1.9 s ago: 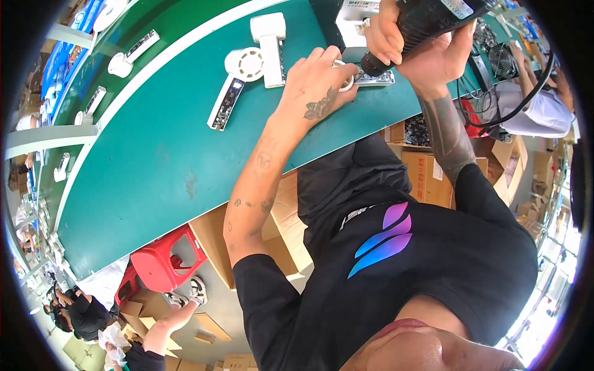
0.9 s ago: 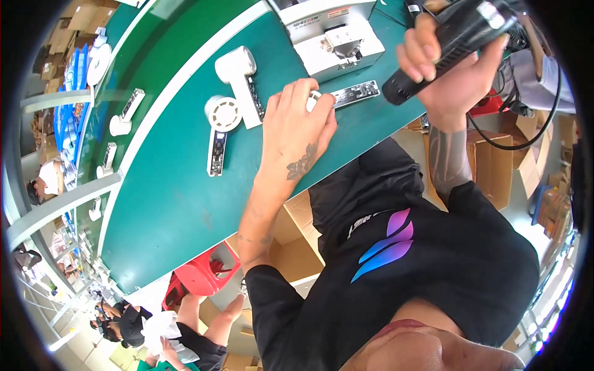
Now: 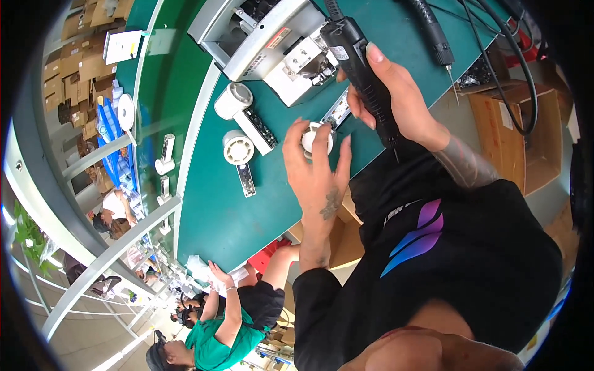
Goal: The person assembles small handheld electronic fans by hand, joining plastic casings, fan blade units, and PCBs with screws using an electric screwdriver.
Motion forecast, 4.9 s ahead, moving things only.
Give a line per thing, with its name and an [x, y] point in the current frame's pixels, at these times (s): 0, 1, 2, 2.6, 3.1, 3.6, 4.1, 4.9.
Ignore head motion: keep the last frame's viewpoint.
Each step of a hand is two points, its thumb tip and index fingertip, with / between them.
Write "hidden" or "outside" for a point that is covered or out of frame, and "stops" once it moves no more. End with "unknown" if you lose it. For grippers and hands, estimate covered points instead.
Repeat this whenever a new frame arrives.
black electric screwdriver: [364, 82] [440, 55] [422, 228] [421, 208] [428, 207] [433, 197] [447, 175] [355, 24]
white handheld fan with exposed circuit board: [329, 123] [334, 124] [339, 119] [338, 119] [341, 117] [340, 116] [341, 117] [332, 119]
left hand: [340, 139]/[328, 126] [336, 137]/[316, 130] [355, 136]/[328, 138] [352, 136]/[327, 140] [355, 136]/[334, 143] [355, 136]/[334, 143] [357, 136]/[336, 141] [338, 132]/[315, 138]
right hand: [375, 43]/[341, 79] [509, 67]/[416, 18] [408, 234]/[429, 218] [395, 229]/[425, 206] [427, 239]/[431, 195] [444, 246]/[433, 184] [481, 239]/[448, 160] [349, 30]/[356, 4]

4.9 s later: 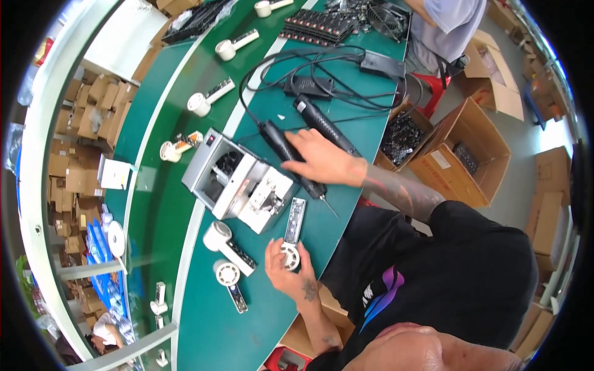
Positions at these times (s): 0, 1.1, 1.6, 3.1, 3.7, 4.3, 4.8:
white handheld fan with exposed circuit board: [292, 236] [296, 232] [296, 230] [293, 235] [307, 279] [355, 303] [324, 319]
left hand: [300, 244]/[283, 253] [306, 238]/[277, 239] [306, 237]/[274, 236] [300, 245]/[267, 252] [310, 281]/[249, 262] [335, 279]/[342, 220] [302, 314]/[295, 249]
right hand: [289, 165]/[290, 142] [304, 240]/[297, 236] [309, 239]/[301, 236] [303, 245]/[302, 239] [321, 280]/[315, 273] [356, 284]/[348, 284] [371, 247]/[362, 248]

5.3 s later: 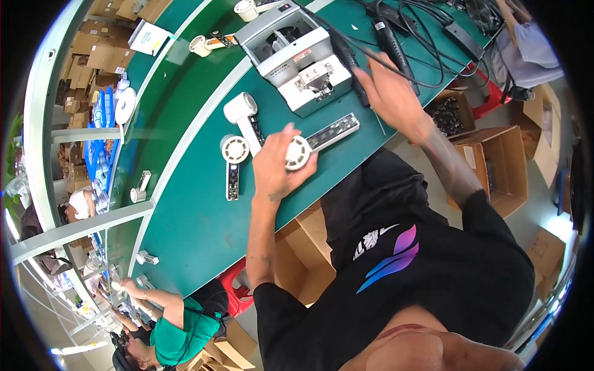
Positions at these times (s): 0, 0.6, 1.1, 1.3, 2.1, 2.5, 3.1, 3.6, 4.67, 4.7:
black electric screwdriver: [351, 67] [413, 59] [454, 26] [402, 12] [321, 52] [315, 59] [332, 68] [426, 35] [470, 88] [470, 86]
white handheld fan with exposed circuit board: [319, 141] [333, 125] [336, 126] [334, 127] [331, 129] [330, 133] [325, 135] [198, 132] [164, 140] [164, 140]
left hand: [311, 152]/[289, 120] [326, 138]/[318, 107] [327, 138]/[316, 103] [325, 139]/[312, 105] [328, 140]/[312, 104] [330, 141]/[316, 112] [329, 138]/[310, 103] [200, 149]/[169, 130] [415, 160]/[399, 153] [416, 161]/[400, 155]
right hand: [361, 71]/[364, 55] [450, 29]/[369, 24] [495, 6]/outside outside/[382, 13] [307, 50]/[286, 51] [292, 73]/[280, 62] [309, 109]/[290, 72] [454, 1]/outside [521, 99]/[463, 52] [523, 100]/[463, 53]

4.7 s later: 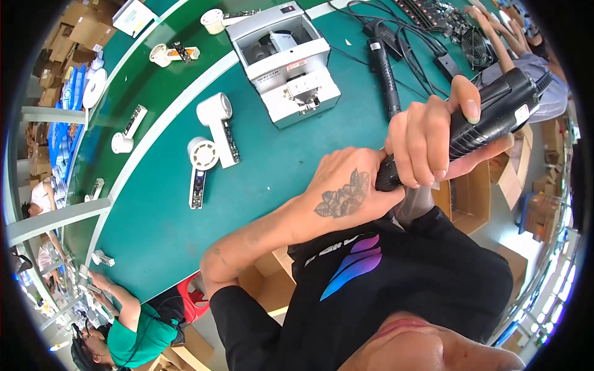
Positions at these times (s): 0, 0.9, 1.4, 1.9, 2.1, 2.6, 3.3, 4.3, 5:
black electric screwdriver: [464, 128] [368, 120] [360, 126] [355, 125] [356, 124] [347, 118] [388, 113] [361, 38] [354, 58]
white handheld fan with exposed circuit board: [173, 55] [168, 55] [179, 61] [176, 63] [175, 64] [167, 67] [235, 188] [289, 147] [291, 147]
left hand: [396, 190]/[379, 181] [161, 70]/[171, 55] [172, 64]/[175, 61] [176, 71]/[172, 62] [176, 73]/[173, 62] [166, 77]/[161, 72] [239, 201]/[222, 192] [310, 151]/[300, 133] [313, 147]/[309, 133]
right hand: [513, 150]/[477, 105] [392, 110]/[350, 104] [376, 124]/[341, 126] [368, 127]/[335, 128] [366, 125]/[335, 127] [356, 116]/[325, 112] [392, 100]/[377, 75] outside [329, 61]/[320, 43]

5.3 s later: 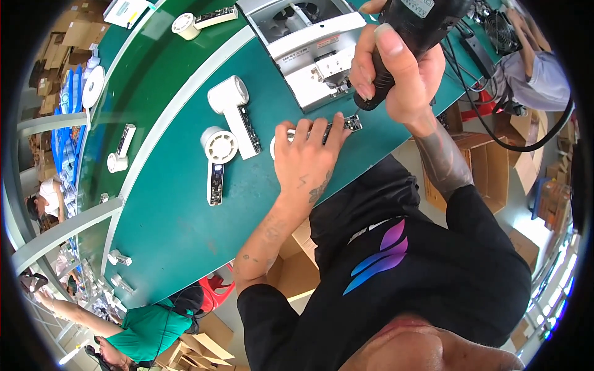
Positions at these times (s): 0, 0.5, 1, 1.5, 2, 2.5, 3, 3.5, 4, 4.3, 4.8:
black electric screwdriver: [404, 39] [412, 48] [388, 23] [410, 48] [418, 51] [423, 64] [380, 18] [352, 44] [318, 60] [313, 62] [389, 23]
right hand: [400, 72]/[377, 54] [380, 56]/[363, 26] outside [407, 67]/[372, 27] [405, 44]/[377, 24] [398, 86]/[374, 47] [324, 5]/outside [321, 39]/[292, 27] [269, 89]/[272, 44] [270, 95]/[262, 63] outside

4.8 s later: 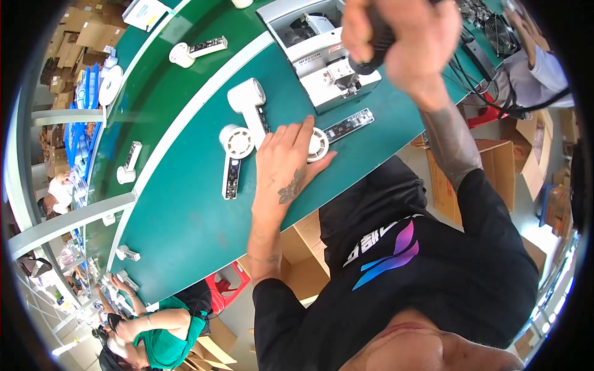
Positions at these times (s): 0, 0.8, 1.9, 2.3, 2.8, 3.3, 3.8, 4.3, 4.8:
black electric screwdriver: [385, 28] [356, 60] [445, 104] [423, 110] [473, 43] [379, 28] [388, 38] stops
white handheld fan with exposed circuit board: [334, 134] [327, 137] [158, 104] [158, 109] stops
white handheld fan with exposed circuit board: [197, 51] [197, 51] [197, 51] [197, 51] [231, 59] [335, 134] stops
left hand: [326, 154]/[311, 120] [329, 156]/[312, 121] [169, 131]/[154, 112] [186, 78]/[172, 50] [202, 109]/[204, 85] [328, 158]/[318, 147] [341, 145]/[325, 143] stops
right hand: outside [328, 69]/[306, 49] [478, 88]/[443, 72] [433, 92]/[401, 89] [510, 72]/[417, 26] [379, 41]/[346, 19] [393, 55]/[351, 23] [393, 49]/[355, 23] [399, 68]/[351, 33]

